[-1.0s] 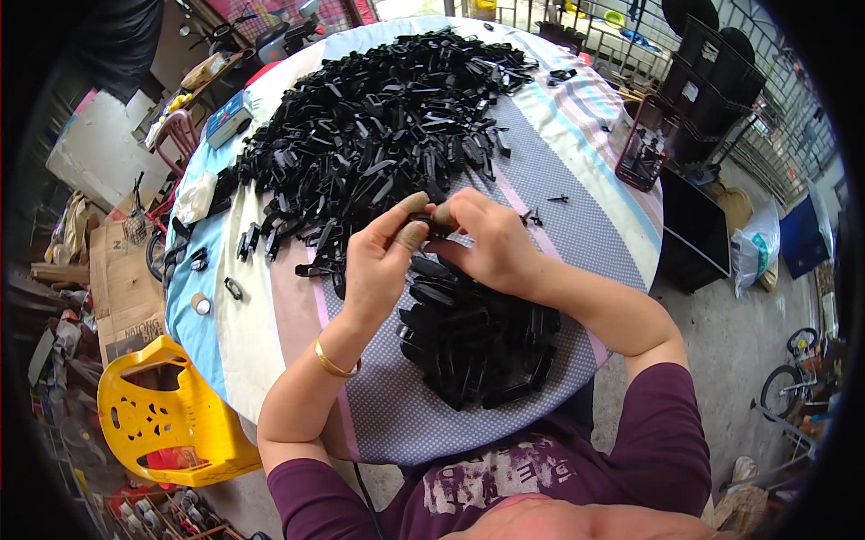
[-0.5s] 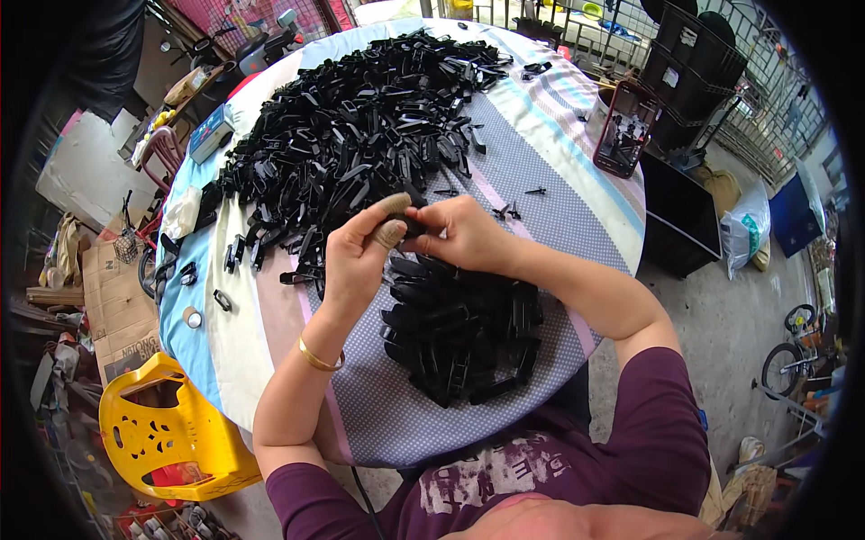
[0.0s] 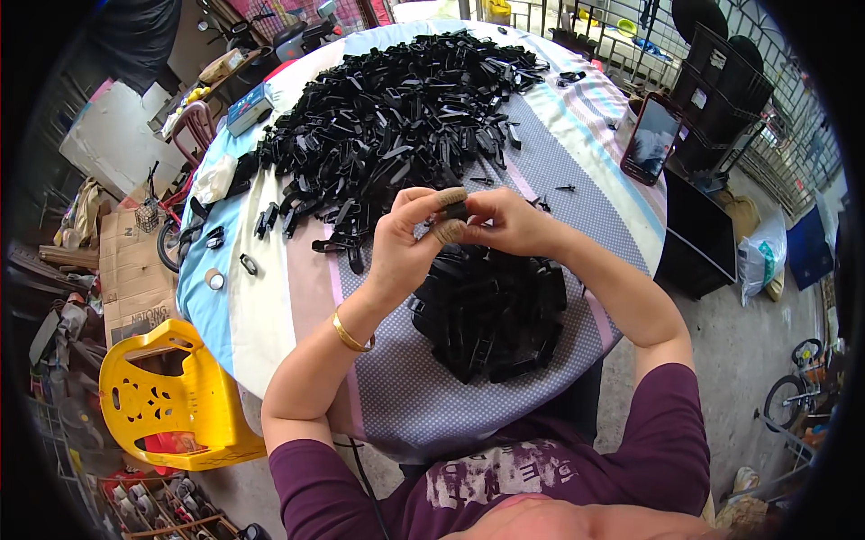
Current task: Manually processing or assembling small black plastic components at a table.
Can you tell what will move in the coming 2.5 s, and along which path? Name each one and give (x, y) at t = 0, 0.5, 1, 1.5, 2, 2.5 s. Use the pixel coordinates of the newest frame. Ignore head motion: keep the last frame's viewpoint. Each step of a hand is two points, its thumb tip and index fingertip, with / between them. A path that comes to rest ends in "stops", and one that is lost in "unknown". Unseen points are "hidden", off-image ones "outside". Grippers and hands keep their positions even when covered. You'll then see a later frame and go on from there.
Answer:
small heap of assembled black clips: (489, 313) (497, 323) (517, 384) (538, 421) hidden hidden
handful of black clips: hidden hidden hidden (504, 335) (496, 323) (535, 410)
left hand: (457, 226)/(457, 191) (471, 320)/(458, 271) (515, 434)/(513, 376) (501, 479)/(537, 463) (438, 273)/(447, 227) (516, 410)/(543, 366)
right hand: (454, 242)/(441, 221) (493, 323)/(476, 261) (521, 433)/(515, 363) (554, 435)/(555, 418) (449, 294)/(441, 254) (526, 425)/(522, 392)

